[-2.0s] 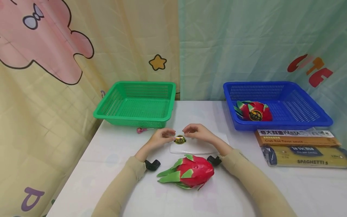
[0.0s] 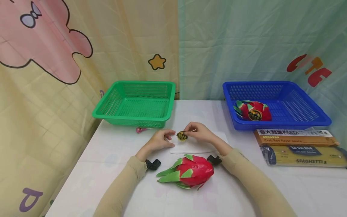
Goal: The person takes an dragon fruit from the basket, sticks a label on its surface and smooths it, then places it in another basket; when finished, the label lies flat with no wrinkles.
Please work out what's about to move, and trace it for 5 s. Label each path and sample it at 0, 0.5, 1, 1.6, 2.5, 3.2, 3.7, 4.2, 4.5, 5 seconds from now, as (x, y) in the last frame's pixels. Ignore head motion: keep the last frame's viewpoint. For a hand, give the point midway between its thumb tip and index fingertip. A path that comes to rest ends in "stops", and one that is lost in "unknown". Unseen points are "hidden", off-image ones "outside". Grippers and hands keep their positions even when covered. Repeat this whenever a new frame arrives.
red dragon fruit with green tips: (192, 172) (192, 172) (193, 164) (193, 163) (194, 165) stops
round black and gold label: (182, 136) (197, 145) (198, 157) (199, 157) (201, 163) (201, 165) (202, 168) (199, 167) stops
left hand: (173, 139) (189, 171) (190, 158) (191, 156) (200, 164) (192, 155) (199, 167) (196, 162) (193, 157) (196, 164)
right hand: (184, 134) (199, 142) (199, 153) (199, 153) (199, 154) (200, 153) (199, 153) (196, 158) stops

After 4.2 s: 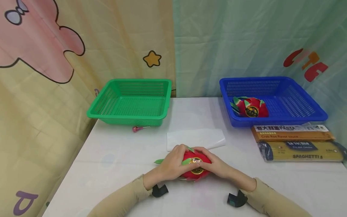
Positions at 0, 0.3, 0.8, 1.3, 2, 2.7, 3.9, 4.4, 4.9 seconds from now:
red dragon fruit with green tips: (192, 165) (192, 164) (192, 164) (193, 166) (195, 166) (250, 129) (280, 98) (278, 101) (276, 106)
round black and gold label: (197, 166) (197, 164) (197, 164) (198, 166) (200, 167) (261, 134) (284, 98) (281, 101) (279, 107)
left hand: (193, 161) (191, 155) (194, 162) (191, 158) (195, 158) (196, 107) (234, 117) stops
right hand: (193, 157) (195, 154) (194, 155) (195, 159) (196, 161) (261, 126) (289, 92) (284, 95) (283, 101)

